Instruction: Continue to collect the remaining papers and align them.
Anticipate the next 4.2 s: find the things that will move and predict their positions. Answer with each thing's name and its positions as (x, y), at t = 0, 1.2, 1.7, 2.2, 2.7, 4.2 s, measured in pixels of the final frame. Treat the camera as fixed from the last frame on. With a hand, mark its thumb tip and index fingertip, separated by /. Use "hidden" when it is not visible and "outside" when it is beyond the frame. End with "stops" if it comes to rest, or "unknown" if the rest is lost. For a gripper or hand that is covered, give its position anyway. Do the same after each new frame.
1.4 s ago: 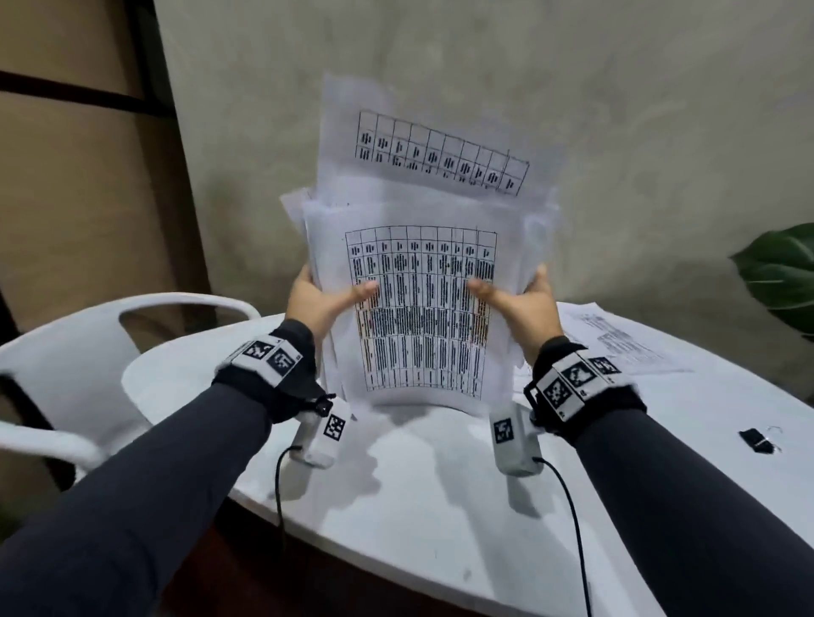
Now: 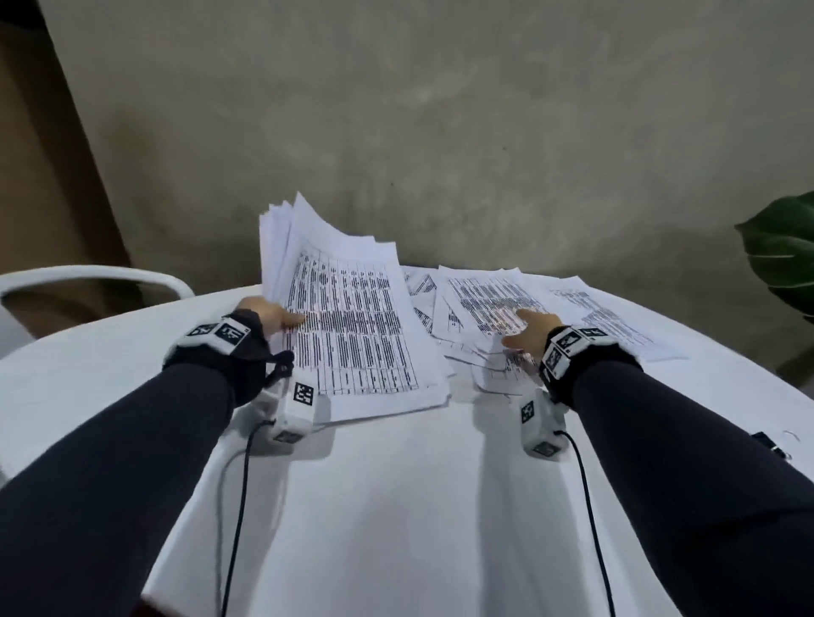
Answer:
stack of printed papers: (346, 318) (352, 340) stops
bundle of printed sheets: (490, 309) (461, 322) (464, 318) (493, 311) (450, 304) (471, 315)
left hand: (302, 318)/(274, 318) (313, 344)/(297, 353) (310, 340)/(295, 348) (318, 342)/(295, 349) (317, 345)/(293, 355) (309, 341)/(302, 347)
right hand: (501, 339)/(518, 317) (486, 344)/(513, 337) (504, 336)/(511, 333) (517, 335)/(530, 325) (488, 331)/(507, 312) (509, 339)/(526, 324)

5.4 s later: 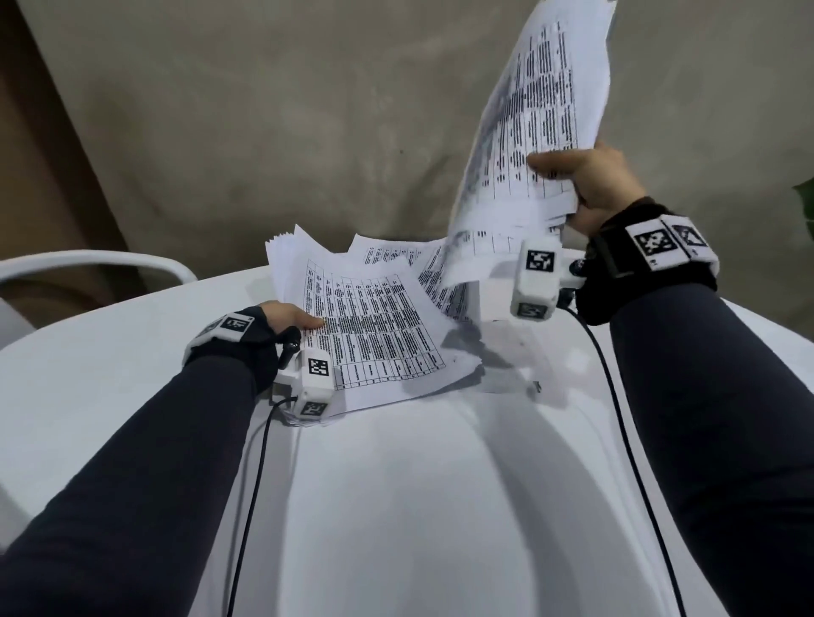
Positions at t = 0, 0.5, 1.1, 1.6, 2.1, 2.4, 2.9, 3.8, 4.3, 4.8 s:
stack of printed papers: (369, 324) (361, 329) (316, 325) (309, 327) (316, 336) (331, 365) (321, 372) (322, 360) (323, 361) (320, 377)
bundle of printed sheets: (534, 134) (398, 305) hidden hidden hidden hidden hidden hidden hidden hidden
few printed sheets: (426, 270) (426, 270) (431, 284) (459, 244) (492, 195) (516, 160) (309, 352) hidden hidden hidden
printed sheet: hidden hidden hidden hidden hidden (416, 296) (416, 296) (413, 301) (404, 188) (331, 309)
left hand: (322, 323)/(305, 332) (301, 272)/(298, 293) (255, 334)/(234, 338) (257, 334)/(242, 335) (254, 353)/(242, 349) (257, 378)/(249, 369) (241, 308)/(244, 321) (263, 375)/(247, 374) (262, 378)/(247, 381) (216, 295)/(233, 314)
right hand: (527, 170)/(532, 146) (433, 313)/(449, 308) (462, 293)/(494, 291) unknown

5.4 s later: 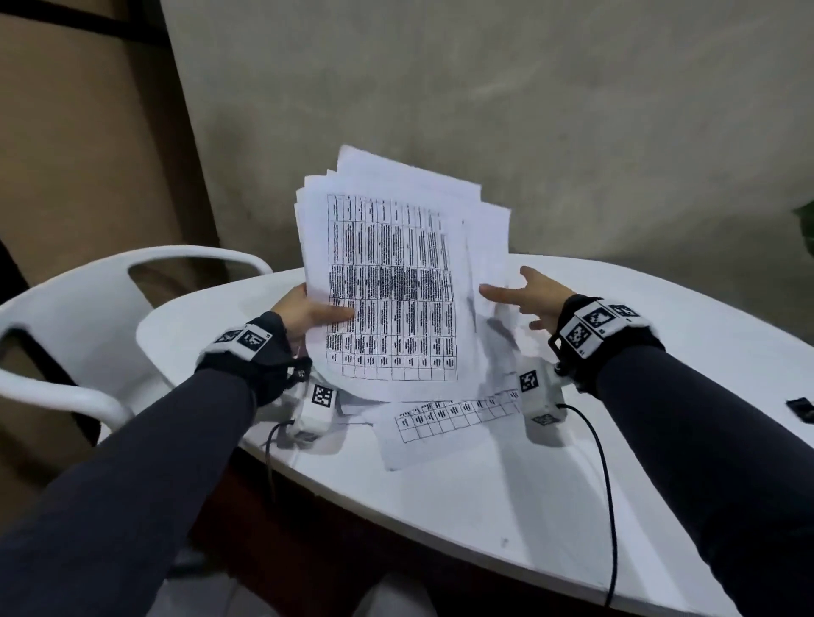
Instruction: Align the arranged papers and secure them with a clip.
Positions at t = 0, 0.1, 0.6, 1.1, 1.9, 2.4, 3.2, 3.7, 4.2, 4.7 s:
stack of printed papers: (397, 286) (423, 268) (536, 166) (556, 267) (554, 261) (534, 258) (531, 282) (531, 291) (522, 297) (510, 257)
left hand: (355, 319)/(356, 299) (378, 307)/(370, 285) (472, 195)/(417, 187) (495, 255)/(474, 247) (509, 248)/(485, 228) (497, 215)/(447, 191) (471, 137)/(463, 117) (484, 154)/(476, 155) (494, 190)/(448, 112) (420, 237)/(408, 230)
right hand: (468, 289)/(501, 279) (488, 279)/(489, 288) (601, 208)/(628, 194) (623, 273)/(641, 257) (619, 236)/(650, 213) (596, 232)/(627, 204) (645, 151)/(647, 137) (645, 146)/(650, 147) (514, 197)/(502, 168) (612, 233)/(624, 216)

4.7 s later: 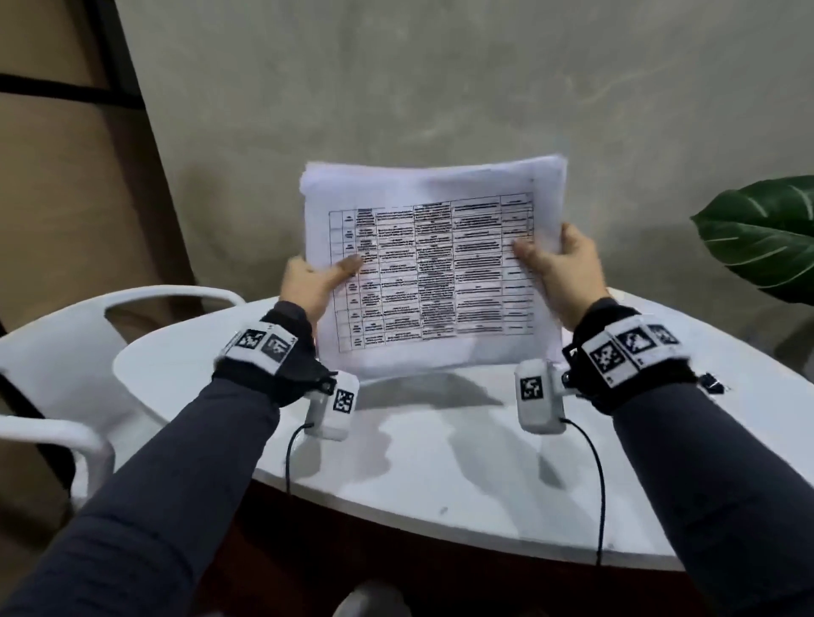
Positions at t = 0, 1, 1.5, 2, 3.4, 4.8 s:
stack of printed papers: (435, 267) (438, 284) (436, 255) (429, 288) (419, 313) (443, 295)
left hand: (359, 256)/(350, 251) (380, 247)/(360, 207) (393, 231)/(357, 205) (386, 290)/(372, 270) (357, 279)/(359, 291) (394, 176)/(374, 152)
right hand: (513, 242)/(520, 228) (451, 232)/(451, 225) (486, 215)/(494, 211) (458, 218)/(526, 117) (483, 267)/(560, 184) (504, 186)/(516, 155)

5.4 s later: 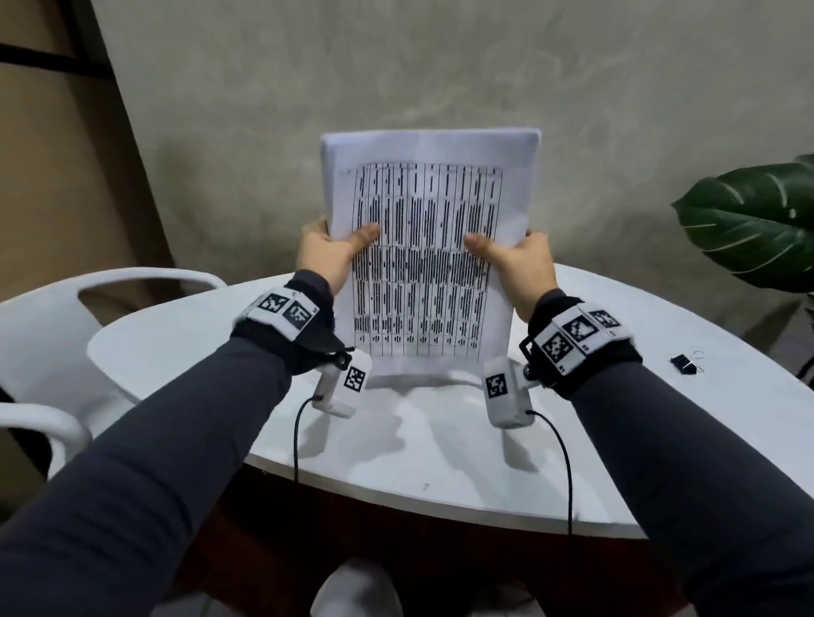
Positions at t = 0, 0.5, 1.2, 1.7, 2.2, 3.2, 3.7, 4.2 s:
stack of printed papers: (426, 254) (422, 273) (465, 279) (428, 272) (417, 291) (432, 274) (436, 212) (449, 316)
black binder clip: (684, 364) (684, 364) (656, 359) (565, 218) (443, 122) (451, 132) (441, 74) (449, 265)
left hand: (381, 220)/(361, 217) (382, 260)/(367, 244) (428, 259)/(420, 243) (390, 254)/(381, 234) (371, 257)/(357, 234) (383, 248)/(369, 229) (385, 196)/(364, 181) (393, 333)/(392, 324)
right hand: (461, 232)/(474, 241) (464, 264)/(466, 270) (670, 357)/(678, 366) (572, 217)/(582, 211) (443, 122)/(444, 63) (429, 182)/(428, 111) (508, 222)/(513, 244) (509, 305)/(518, 318)

